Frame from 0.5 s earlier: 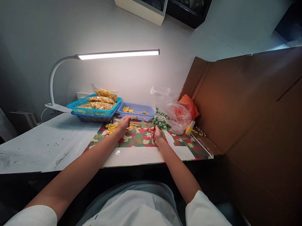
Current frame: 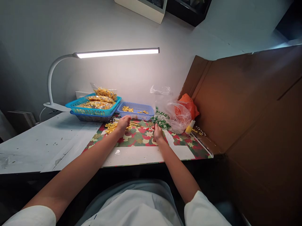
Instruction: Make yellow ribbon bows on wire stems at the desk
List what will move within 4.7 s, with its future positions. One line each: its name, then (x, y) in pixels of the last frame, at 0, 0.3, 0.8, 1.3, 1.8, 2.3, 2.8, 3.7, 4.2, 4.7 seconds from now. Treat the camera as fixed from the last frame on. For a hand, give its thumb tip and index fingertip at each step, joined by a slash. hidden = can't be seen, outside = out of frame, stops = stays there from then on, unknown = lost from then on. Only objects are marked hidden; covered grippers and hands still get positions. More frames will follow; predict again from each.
red-handled thread snips: (154, 131) (154, 130) (155, 128) (146, 132) (142, 135) (143, 134) (152, 131) hidden hidden hidden
left hand: (131, 117)/(130, 119) (131, 117)/(130, 119) (131, 117)/(130, 120) (132, 117)/(130, 120) (131, 117)/(130, 120) (132, 118)/(131, 120) (136, 118)/(135, 122) (145, 127)/(144, 130) (148, 135)/(144, 139) (128, 127)/(126, 126)
right hand: (157, 122)/(151, 129) (160, 125)/(158, 129) (155, 122)/(152, 131) (145, 136)/(145, 135) (148, 136)/(143, 135) (149, 135)/(144, 137) (151, 132)/(153, 131) (144, 118)/(146, 120) (151, 122)/(152, 122) (149, 121)/(151, 118)

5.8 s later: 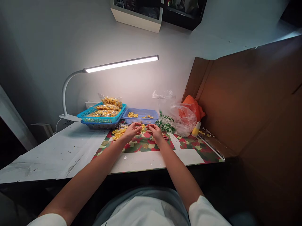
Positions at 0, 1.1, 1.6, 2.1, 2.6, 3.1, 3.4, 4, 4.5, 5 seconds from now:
right hand: (147, 125)/(148, 126) (146, 128)/(145, 128) (147, 127)/(146, 128) (146, 129)/(143, 131) (149, 126)/(147, 126) (146, 129)/(144, 130) stops

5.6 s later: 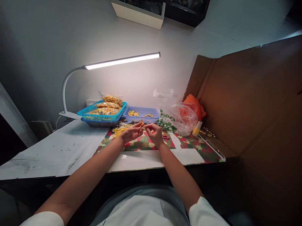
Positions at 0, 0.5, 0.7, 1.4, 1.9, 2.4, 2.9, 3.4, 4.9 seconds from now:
yellow ribbon bow on a wire stem: (143, 127) (143, 127) (143, 127) (143, 127) (144, 127) (144, 129) (144, 130) (144, 134) (144, 136)
left hand: (141, 130)/(141, 124) (141, 129)/(141, 124) (141, 130)/(142, 124) (143, 130)/(143, 124) (143, 128)/(144, 124) (146, 130)/(146, 126) (147, 133)/(148, 129) (145, 137)/(148, 132) (123, 128)/(122, 129)

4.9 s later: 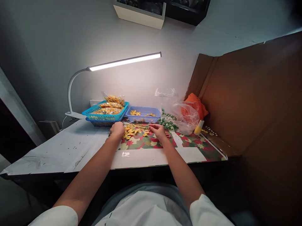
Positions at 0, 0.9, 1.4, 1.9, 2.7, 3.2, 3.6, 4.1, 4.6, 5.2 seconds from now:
left hand: (125, 127)/(125, 128) (147, 126)/(146, 126) (148, 127)/(146, 126) (149, 129)/(147, 128) (145, 120)/(144, 122) (149, 125)/(147, 126) (148, 135)/(145, 136) (148, 128)/(145, 129) stops
right hand: (148, 127)/(148, 127) (148, 128)/(147, 128) (148, 127)/(149, 127) (148, 128)/(149, 127) (147, 126)/(147, 127) (151, 123)/(149, 124) (152, 125)/(152, 130) (151, 127)/(153, 132) stops

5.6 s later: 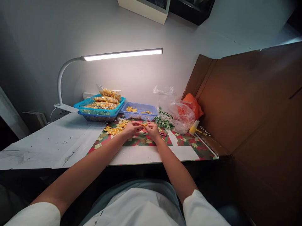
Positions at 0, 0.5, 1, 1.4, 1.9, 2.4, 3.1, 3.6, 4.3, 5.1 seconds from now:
yellow ribbon bow on a wire stem: (145, 126) (144, 125) (144, 123) (144, 125) (145, 126) (144, 131) (146, 126) (146, 127) (146, 126) (145, 135)
left hand: (145, 127)/(141, 125) (145, 126)/(141, 126) (144, 125)/(141, 124) (145, 127)/(143, 127) (143, 129)/(143, 130) (143, 132)/(143, 133) (145, 126)/(143, 126) (146, 125)/(144, 126) (146, 129)/(144, 128) (147, 145)/(143, 146)
right hand: (146, 127)/(146, 132) (144, 126)/(144, 131) (143, 126)/(145, 123) (145, 125)/(144, 126) (148, 122)/(147, 124) (158, 116)/(158, 118) (157, 120)/(158, 121) (157, 121)/(157, 121) (157, 121)/(157, 121) (146, 123)/(147, 124)

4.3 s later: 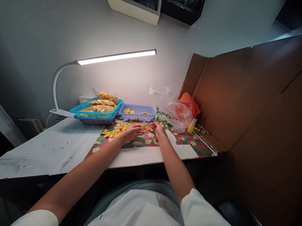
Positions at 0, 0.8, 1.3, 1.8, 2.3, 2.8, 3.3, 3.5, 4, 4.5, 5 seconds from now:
yellow ribbon bow on a wire stem: (144, 127) (144, 136) (143, 142) stops
left hand: (144, 130)/(142, 129) (145, 146)/(142, 148) (136, 131)/(135, 132) (130, 129)/(129, 132) (130, 125)/(129, 119) (134, 119)/(134, 126) (135, 123)/(137, 128) (138, 122)/(139, 127) (139, 121)/(139, 124) (143, 122)/(141, 123) (143, 123)/(142, 122)
right hand: (155, 122)/(155, 122) (144, 124)/(145, 125) (144, 129)/(143, 127) (139, 114)/(141, 113) (148, 110)/(144, 111) (148, 118)/(145, 120) (143, 128)/(142, 127) (141, 126)/(142, 127) (140, 125)/(144, 125) (143, 124)/(145, 123) (144, 123)/(146, 123)

